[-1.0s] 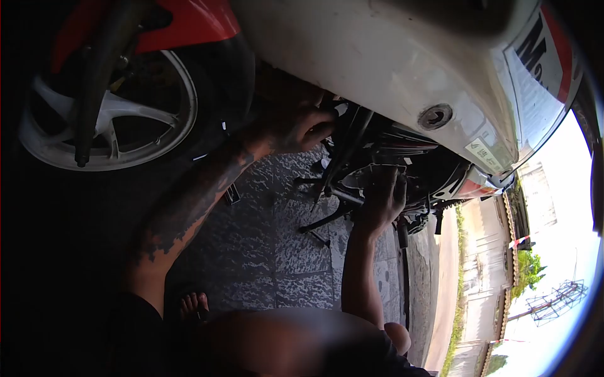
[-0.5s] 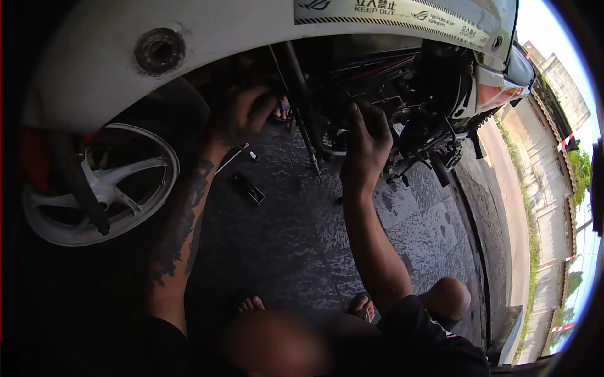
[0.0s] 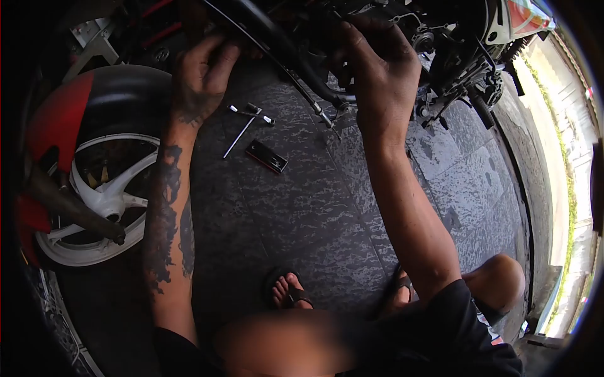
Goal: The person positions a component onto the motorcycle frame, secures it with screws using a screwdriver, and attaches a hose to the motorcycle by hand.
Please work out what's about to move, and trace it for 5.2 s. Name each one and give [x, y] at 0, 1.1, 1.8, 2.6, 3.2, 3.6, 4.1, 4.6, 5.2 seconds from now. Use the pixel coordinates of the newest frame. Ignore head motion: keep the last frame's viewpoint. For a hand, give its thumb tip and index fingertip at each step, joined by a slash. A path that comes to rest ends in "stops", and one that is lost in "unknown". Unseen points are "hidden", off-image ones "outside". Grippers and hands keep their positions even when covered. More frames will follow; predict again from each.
small metal screw: [337, 16] [330, 4] outside outside outside outside outside outside outside
left hand: [239, 42]/[246, 38] [236, 39]/[237, 41] [235, 42]/[237, 39] [236, 38]/[240, 37] [238, 38]/[243, 37] [235, 37]/[241, 31] [232, 36]/[237, 31] [231, 37]/[233, 36] [233, 35]/[238, 33]
right hand: [348, 27]/[352, 25] [343, 15]/[343, 14] [329, 8]/[334, 6] outside [323, 8]/[337, 1] outside outside/[342, 5] [333, 3]/outside [324, 6]/outside

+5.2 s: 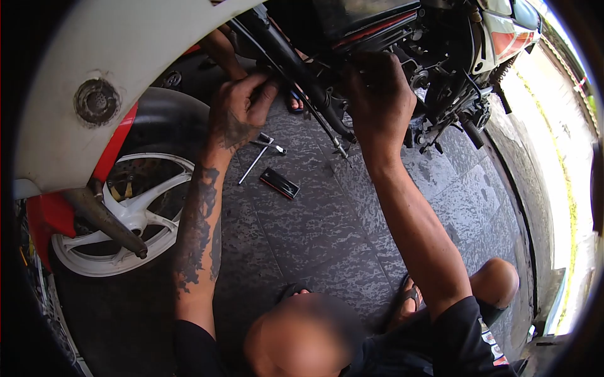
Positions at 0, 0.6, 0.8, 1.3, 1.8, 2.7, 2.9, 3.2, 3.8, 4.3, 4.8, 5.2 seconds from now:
right hand: [350, 65]/[362, 61] [349, 63]/[359, 63] [352, 61]/[361, 66] [352, 58]/[355, 68] [349, 60]/[356, 66] [350, 59]/[349, 68] [351, 59]/[351, 68] [351, 57]/[348, 72] [353, 55]/[350, 68] [355, 58]/[354, 66] [354, 57]/[353, 67] [359, 55]/[362, 53]

